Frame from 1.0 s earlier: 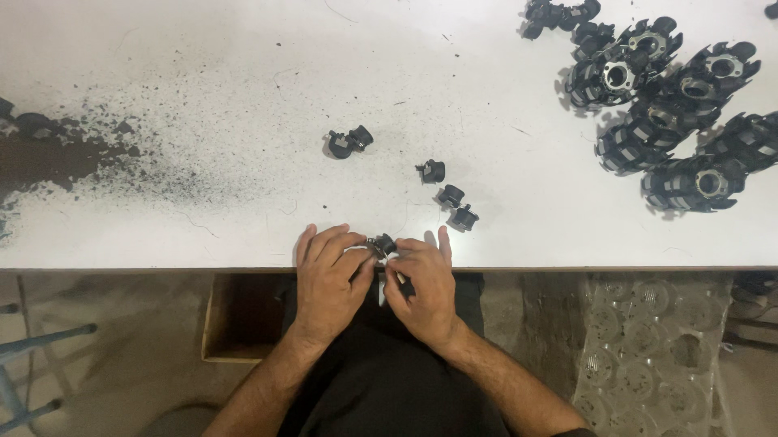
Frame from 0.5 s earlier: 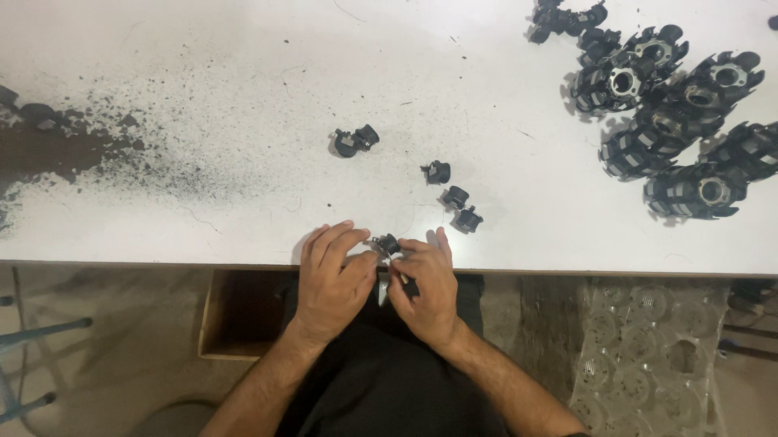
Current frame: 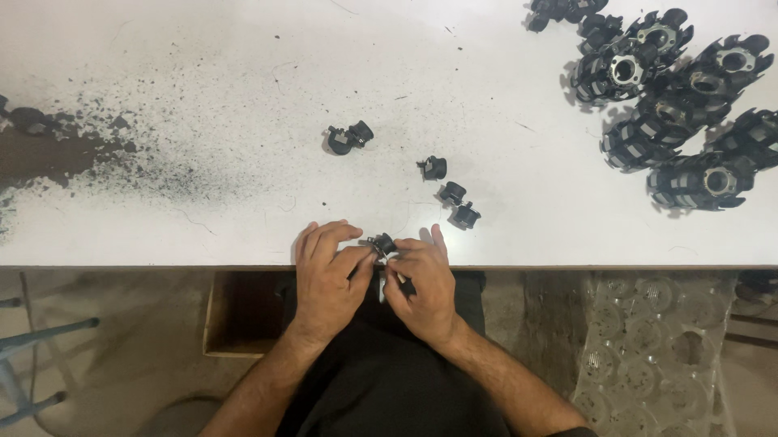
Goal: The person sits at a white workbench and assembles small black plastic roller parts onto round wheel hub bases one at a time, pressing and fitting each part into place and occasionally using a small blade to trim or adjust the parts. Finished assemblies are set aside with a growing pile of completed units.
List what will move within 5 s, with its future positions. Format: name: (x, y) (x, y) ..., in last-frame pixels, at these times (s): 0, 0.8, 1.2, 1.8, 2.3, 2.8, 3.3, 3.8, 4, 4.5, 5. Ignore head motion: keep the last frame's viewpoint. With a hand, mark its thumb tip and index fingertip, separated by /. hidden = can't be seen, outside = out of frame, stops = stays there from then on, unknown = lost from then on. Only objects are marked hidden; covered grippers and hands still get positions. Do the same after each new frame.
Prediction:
small black plastic roller part: (383, 244) (380, 244) (383, 239) (387, 245) (388, 252) (388, 248) (390, 251) (435, 189) stops
small black plastic roller part: (339, 141) (339, 141) (339, 141) (339, 141) (339, 141) (339, 141) (339, 141) (339, 141) (339, 141) (363, 233) (391, 247)
small metal blade tool: (404, 280) (412, 247) (416, 230) (404, 230) (398, 233) (413, 238) (407, 285) (459, 240) (441, 235) (401, 222) (404, 230)
left hand: (372, 259)/(369, 253) (368, 259)/(372, 252) (368, 243)/(363, 226) (367, 252)/(363, 248) (374, 258)/(373, 251) (371, 256)/(363, 253) (378, 258)/(368, 256) (229, 159)/(224, 151) (345, 167)/(297, 120) (383, 241)/(364, 223) (393, 266)/(387, 260)
right hand: (388, 271)/(393, 267) (387, 267)/(385, 265) (400, 265)/(404, 242) (390, 264)/(399, 241) (388, 269)/(394, 248) (399, 265)/(403, 250) (393, 278)/(396, 268) (446, 252)/(459, 243) (406, 248)/(404, 236) (395, 264)/(392, 236) (392, 270)/(399, 242)

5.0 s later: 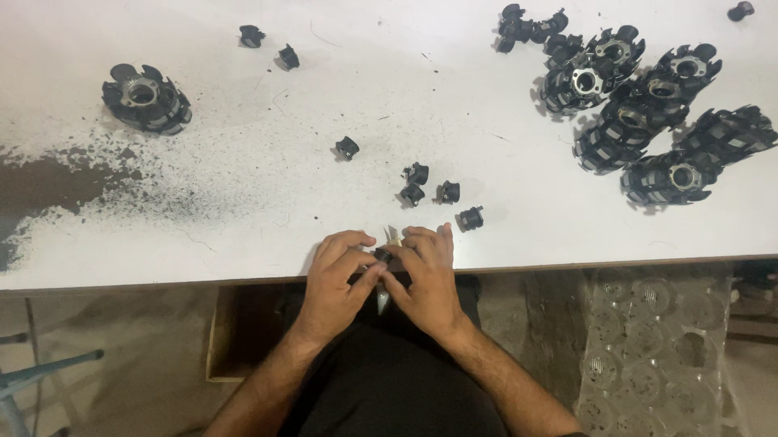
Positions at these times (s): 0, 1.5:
small metal blade tool: (393, 238) (399, 290)
right hand: (383, 277)/(388, 250) (387, 284)/(388, 275)

